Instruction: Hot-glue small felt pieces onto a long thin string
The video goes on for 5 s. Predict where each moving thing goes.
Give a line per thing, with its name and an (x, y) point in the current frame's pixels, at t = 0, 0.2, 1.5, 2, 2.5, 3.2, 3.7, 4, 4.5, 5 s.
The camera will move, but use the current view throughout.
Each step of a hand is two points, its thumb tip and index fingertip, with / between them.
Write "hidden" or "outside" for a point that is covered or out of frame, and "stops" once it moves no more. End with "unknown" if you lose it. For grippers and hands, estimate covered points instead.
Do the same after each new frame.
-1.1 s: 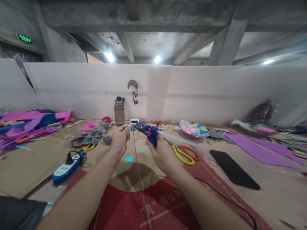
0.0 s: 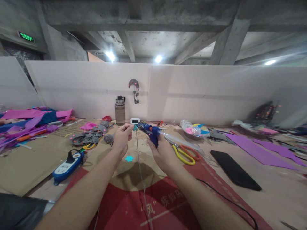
blue hot glue gun: (151, 131) (151, 130) hidden (156, 142) (151, 141) stops
small teal felt piece: (135, 128) (135, 128) (136, 127) (143, 131) (145, 133) (149, 135) (149, 134) (149, 135) (148, 137) (149, 138)
long thin grey string: (140, 169) (140, 169) (143, 169) (146, 174) (159, 176) (162, 180) (162, 181) stops
left hand: (134, 125)/(133, 127) (134, 125)/(134, 127) (134, 125)/(133, 126) (142, 130)/(141, 131) (145, 131)/(144, 132) (149, 134)/(148, 135) (148, 134)/(149, 135) (149, 134)/(149, 136) (149, 135)/(148, 137) (149, 137)/(149, 138)

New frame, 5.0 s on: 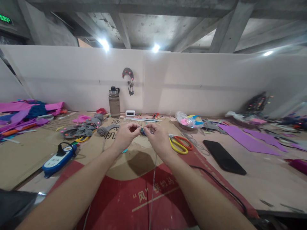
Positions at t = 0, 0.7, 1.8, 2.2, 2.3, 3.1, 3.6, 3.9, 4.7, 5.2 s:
small teal felt piece: (142, 130) (142, 131) (142, 132) (141, 131) (139, 130) (142, 131) (141, 134) (142, 133) (139, 131) (136, 125)
long thin grey string: (155, 171) (155, 172) (156, 172) (155, 173) (156, 173) (156, 173) (156, 174) (156, 174) (155, 174) (148, 172)
left hand: (142, 128)/(142, 129) (142, 131)/(142, 130) (142, 131)/(144, 132) (141, 131)/(140, 134) (141, 131)/(140, 134) (144, 133)/(145, 130) (140, 134)/(142, 132) (140, 134)/(142, 135) (137, 130)/(139, 131) (135, 122)/(134, 123)
right hand: (145, 128)/(144, 128) (145, 130)/(144, 130) (145, 131)/(145, 132) (144, 130)/(143, 133) (144, 130)/(143, 133) (146, 129)/(146, 131) (145, 133)/(145, 133) (144, 134)/(143, 134) (143, 131)/(143, 131) (139, 134)/(137, 140)

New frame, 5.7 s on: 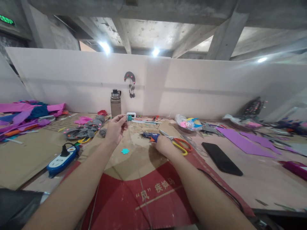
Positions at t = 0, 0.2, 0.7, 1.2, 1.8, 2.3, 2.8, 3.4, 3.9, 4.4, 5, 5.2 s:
blue hot glue gun: (151, 136) (152, 136) (151, 117) (145, 122) (146, 123) (146, 123) (146, 129) (146, 136) stops
small teal felt piece: (130, 118) (133, 120) (130, 120) (129, 120) (130, 121) (129, 121) (126, 118) (135, 123) (143, 128) stops
long thin grey string: (138, 168) (138, 168) (138, 166) (138, 166) (138, 166) (138, 167) (136, 166) (140, 167) (154, 170) stops
left hand: (127, 117)/(126, 117) (131, 119)/(130, 119) (129, 118)/(128, 119) (128, 118)/(128, 119) (129, 118)/(129, 120) (129, 118)/(128, 120) (125, 117)/(124, 117) (136, 125)/(137, 124) (143, 128)/(141, 126) (144, 127)/(143, 128) stops

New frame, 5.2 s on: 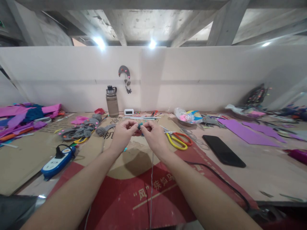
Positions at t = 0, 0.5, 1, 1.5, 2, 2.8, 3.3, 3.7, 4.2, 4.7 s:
blue hot glue gun: (139, 133) (139, 133) (139, 133) (139, 133) (139, 133) (139, 133) (139, 133) (139, 133) (149, 134) (146, 114)
small teal felt piece: (140, 126) (141, 126) (142, 126) (139, 127) (140, 128) (140, 131) (140, 130) (135, 125) (129, 120) (125, 119)
long thin grey string: (152, 169) (153, 170) (153, 170) (153, 170) (153, 170) (153, 171) (152, 171) (150, 171) (137, 168) (136, 164)
left hand: (139, 124)/(138, 126) (140, 125)/(140, 127) (141, 124)/(141, 127) (139, 125)/(139, 127) (140, 128)/(140, 129) (141, 126)/(140, 129) (140, 125)/(140, 129) (135, 121)/(135, 124) (128, 117)/(128, 119) (124, 116)/(124, 117)
right hand: (142, 127)/(142, 130) (143, 127)/(143, 130) (143, 126)/(144, 130) (142, 126)/(145, 125) (142, 128)/(141, 129) (142, 127)/(142, 129) (141, 127)/(142, 127) (143, 125)/(143, 127) (151, 140)/(153, 139) (147, 126)/(145, 121)

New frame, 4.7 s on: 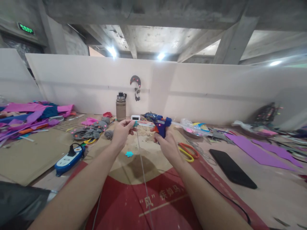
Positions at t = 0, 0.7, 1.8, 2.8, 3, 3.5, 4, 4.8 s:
blue hot glue gun: (159, 122) (153, 127) (158, 125) (150, 141) stops
small teal felt piece: (136, 124) (136, 123) (137, 123) (147, 131) (148, 132) (150, 135) stops
long thin grey string: (143, 169) (143, 170) (143, 170) (159, 176) (158, 177) (160, 178) stops
left hand: (135, 121)/(134, 122) (135, 121)/(135, 122) (136, 121)/(136, 122) (147, 131)/(147, 131) (148, 131)/(147, 131) (150, 132)/(148, 135) (150, 133)/(148, 137) (151, 135)/(150, 135)
right hand: (157, 133)/(154, 128) (151, 136)/(151, 130) (155, 133)/(155, 131) (152, 133)/(151, 134) stops

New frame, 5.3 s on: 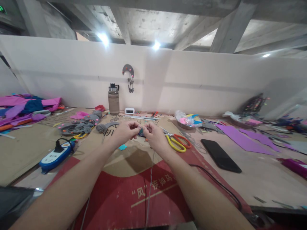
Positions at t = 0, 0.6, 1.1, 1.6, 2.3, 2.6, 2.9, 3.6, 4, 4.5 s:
blue hot glue gun: (142, 135) (142, 135) (142, 135) (142, 135) (154, 118) (150, 115) (147, 118) stops
small teal felt piece: (141, 132) (142, 130) (139, 128) (130, 117) (131, 117) (129, 118) (128, 117) stops
long thin grey string: (152, 171) (153, 171) (153, 171) (134, 167) (137, 163) stops
left hand: (142, 129)/(141, 131) (141, 131)/(142, 130) (139, 126)/(139, 128) (129, 115)/(128, 116) (129, 115)/(129, 117) (128, 115)/(128, 117) (127, 114)/(127, 115) stops
right hand: (144, 127)/(144, 130) (143, 128)/(143, 131) (144, 128)/(143, 127) (144, 127)/(143, 133) (153, 127)/(152, 124) (148, 126)/(146, 121) (144, 128)/(144, 121) stops

